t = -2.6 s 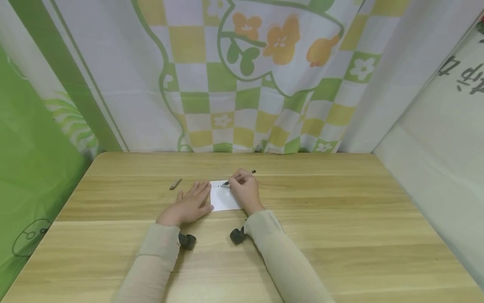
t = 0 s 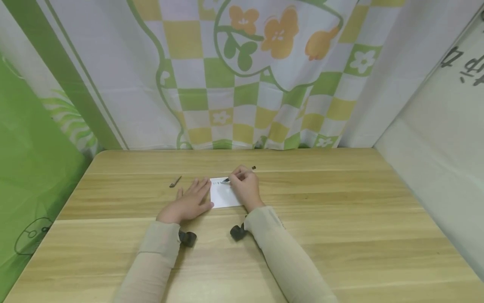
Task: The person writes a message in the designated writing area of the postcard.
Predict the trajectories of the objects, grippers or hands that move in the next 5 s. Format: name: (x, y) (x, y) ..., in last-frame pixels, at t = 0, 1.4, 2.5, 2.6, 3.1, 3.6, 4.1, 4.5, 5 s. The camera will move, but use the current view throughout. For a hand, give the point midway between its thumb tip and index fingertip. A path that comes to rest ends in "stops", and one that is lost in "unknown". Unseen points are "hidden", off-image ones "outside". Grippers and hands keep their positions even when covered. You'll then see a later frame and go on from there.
clear pen with black grip: (238, 175) (257, 168) stops
dark pen cap: (175, 183) (175, 183) (175, 183) (175, 183) (176, 183) (177, 183) (181, 183) (186, 183) (198, 179)
right hand: (234, 178) (252, 166) stops

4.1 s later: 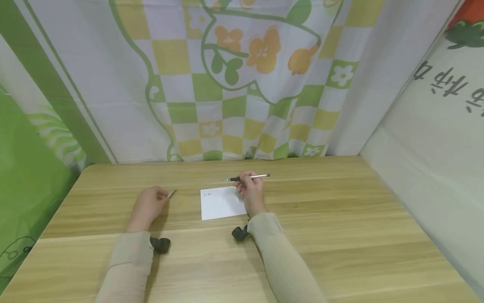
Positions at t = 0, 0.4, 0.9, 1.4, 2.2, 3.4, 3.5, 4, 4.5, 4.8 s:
clear pen with black grip: (249, 178) (249, 177) (246, 177) (242, 178) (237, 180) stops
dark pen cap: (171, 194) (176, 194) (188, 190) (199, 188) (210, 189) (213, 187) stops
left hand: (171, 197) (177, 195) (188, 191) (199, 189) (208, 192) (210, 187) stops
right hand: (244, 176) (244, 176) (242, 176) (239, 177) (233, 180) (231, 181) stops

